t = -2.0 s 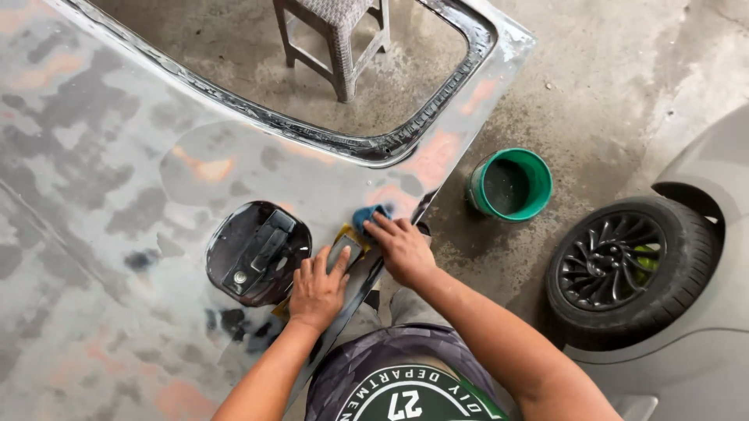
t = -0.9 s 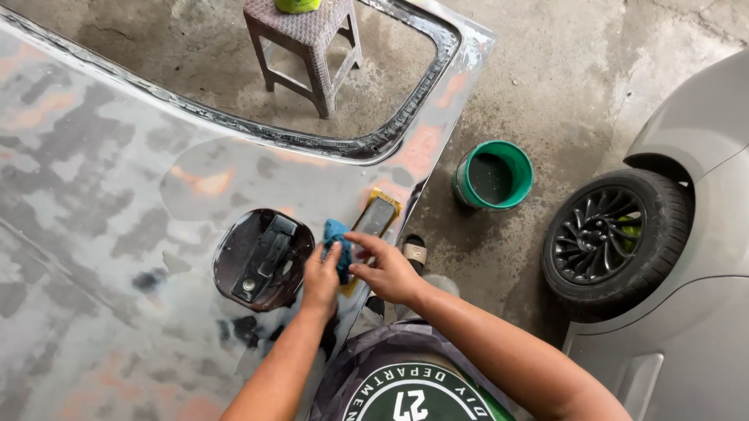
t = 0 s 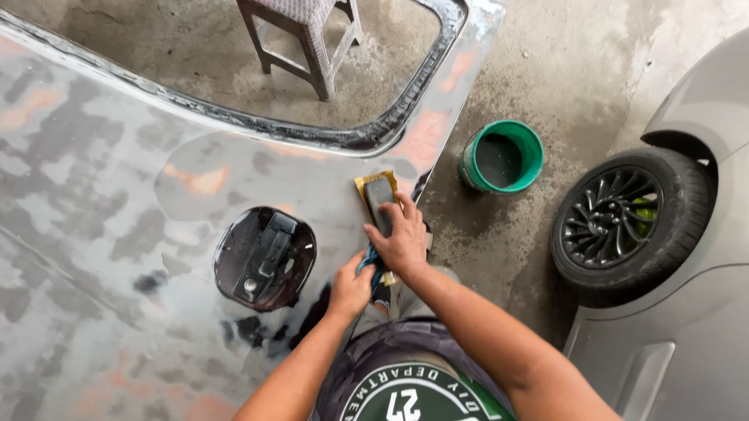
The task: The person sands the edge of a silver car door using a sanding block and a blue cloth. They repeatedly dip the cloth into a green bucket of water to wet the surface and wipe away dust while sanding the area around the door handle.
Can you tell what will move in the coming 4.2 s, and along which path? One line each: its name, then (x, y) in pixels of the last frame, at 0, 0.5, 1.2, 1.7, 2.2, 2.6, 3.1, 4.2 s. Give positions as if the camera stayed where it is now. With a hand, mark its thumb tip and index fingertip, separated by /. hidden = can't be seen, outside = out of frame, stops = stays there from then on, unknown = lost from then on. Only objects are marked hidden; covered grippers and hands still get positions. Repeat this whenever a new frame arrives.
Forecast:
gray sanding block with yellow sandpaper: (385, 222) (406, 218) (435, 151) (432, 150) (443, 148) (446, 195) (440, 205) (442, 187)
blue cloth: (370, 264) (331, 186) (355, 156) stops
left hand: (373, 263)/(370, 247) (336, 201)/(322, 179) (368, 172)/(351, 143) (369, 170)/(351, 140) (366, 172)/(353, 141) (371, 170)/(354, 139) (371, 166)/(348, 139) (369, 169)/(348, 139)
right hand: (368, 225)/(383, 206) (396, 233)/(387, 208) (430, 173)/(420, 147) (425, 169)/(421, 142) (435, 166)/(429, 143) (439, 211)/(433, 186) (435, 222)/(423, 198) (438, 200)/(429, 179)

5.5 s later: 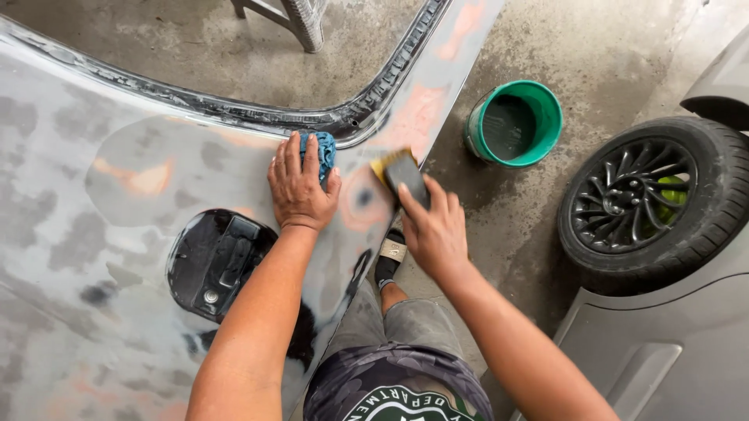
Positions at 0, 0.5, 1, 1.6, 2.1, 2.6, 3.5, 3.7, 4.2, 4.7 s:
gray sanding block with yellow sandpaper: (414, 199) (414, 202) (417, 200) (426, 225) (422, 232) (419, 233) (419, 206) (422, 202) (416, 226) (433, 130)
blue cloth: (320, 152) (320, 154) (320, 155) (319, 153) (319, 157) (321, 156) (322, 156) (320, 158) (337, 223) (385, 171)
left hand: (335, 171)/(308, 135) (335, 172)/(309, 135) (336, 172)/(310, 135) (336, 172)/(310, 135) (336, 173)/(310, 136) (337, 173)/(311, 138) (336, 175)/(311, 140) (337, 175)/(314, 140) (345, 250)/(333, 214) (400, 190)/(388, 156)
right hand: (407, 219)/(400, 188) (405, 223)/(399, 189) (407, 220)/(403, 188) (420, 245)/(413, 214) (417, 248)/(410, 219) (413, 248)/(406, 218) (411, 227)/(404, 193) (417, 217)/(407, 193) (407, 245)/(397, 218) (426, 149)/(417, 117)

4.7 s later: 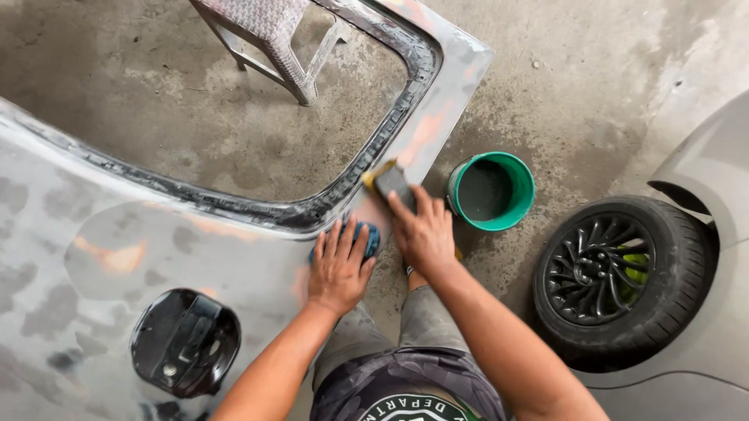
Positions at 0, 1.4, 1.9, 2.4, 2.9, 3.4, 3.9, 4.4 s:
gray sanding block with yellow sandpaper: (406, 207) (405, 201) (391, 223) (396, 169) (413, 125) (408, 152) (405, 203) (431, 149)
blue cloth: (359, 241) (355, 200) (350, 203) (354, 204) (353, 205) (354, 204) (357, 204) (379, 187)
left hand: (373, 260)/(364, 227) (356, 213)/(348, 181) (355, 215)/(347, 183) (355, 216)/(347, 183) (354, 219)/(347, 185) (355, 218)/(349, 184) (360, 220)/(354, 184) (381, 199)/(375, 164)
right hand: (399, 223)/(391, 195) (393, 215)/(393, 187) (380, 243)/(379, 211) (384, 187)/(386, 154) (398, 137)/(403, 107) (397, 171)/(396, 141) (397, 225)/(391, 192) (420, 165)/(422, 135)

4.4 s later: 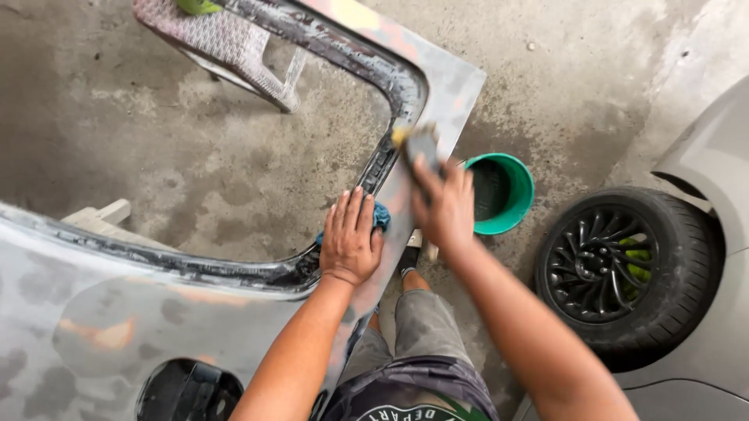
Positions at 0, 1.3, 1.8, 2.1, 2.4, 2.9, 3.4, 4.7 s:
gray sanding block with yellow sandpaper: (428, 174) (423, 167) (446, 100) (420, 219) (444, 101) (423, 158) (412, 216) (419, 181)
blue cloth: (374, 219) (370, 216) (372, 215) (370, 218) (372, 217) (371, 215) (369, 219) (357, 260)
left hand: (378, 231)/(368, 195) (374, 229)/(363, 194) (374, 228)/(364, 193) (374, 231)/(363, 196) (374, 230)/(364, 194) (374, 228)/(363, 193) (372, 233)/(361, 199) (362, 272)/(360, 249)
right hand: (417, 192)/(418, 160) (412, 189)/(413, 155) (429, 114)/(435, 80) (408, 237)/(405, 204) (428, 123)/(434, 88) (415, 176)/(408, 144) (406, 239)/(398, 209) (401, 194)/(408, 156)

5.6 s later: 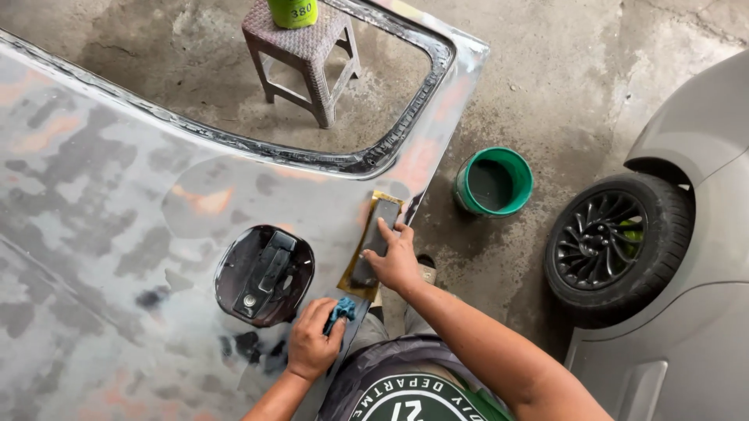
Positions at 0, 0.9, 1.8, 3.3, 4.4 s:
gray sanding block with yellow sandpaper: (371, 243) (370, 244) (372, 226) (343, 301) (417, 182)
blue cloth: (341, 312) (426, 252) (427, 128) (406, 248) (441, 233)
left hand: (341, 318)/(335, 302) (388, 269)/(368, 227) (382, 242)/(374, 217) (351, 314)/(356, 286) (422, 196)/(431, 168)
right hand: (366, 253)/(382, 218) (448, 235)/(437, 228) (415, 152)/(411, 132) (409, 260)/(401, 245) (445, 224)/(435, 215)

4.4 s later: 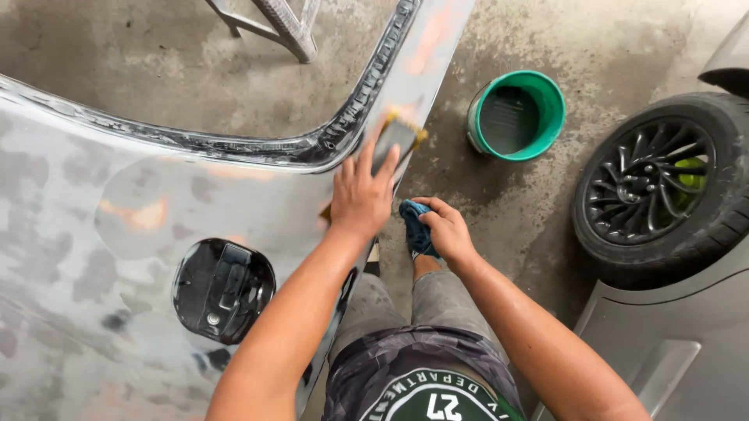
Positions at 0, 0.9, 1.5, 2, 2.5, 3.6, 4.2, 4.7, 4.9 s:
gray sanding block with yellow sandpaper: (377, 167) (344, 222) (343, 215) (319, 253) (332, 244) (348, 232) (348, 234) (371, 171) (347, 244)
blue cloth: (417, 225) (399, 216) (403, 215) stops
left hand: (386, 183)/(394, 148) (355, 236)/(360, 207) (354, 229)/(359, 200) (330, 263)/(337, 232) (346, 256)/(352, 226) (358, 251)/(363, 219) (359, 256)/(362, 224) (381, 190)/(387, 154) (359, 259)/(364, 228)
right hand: (421, 214)/(409, 202) (389, 206)/(395, 197) stops

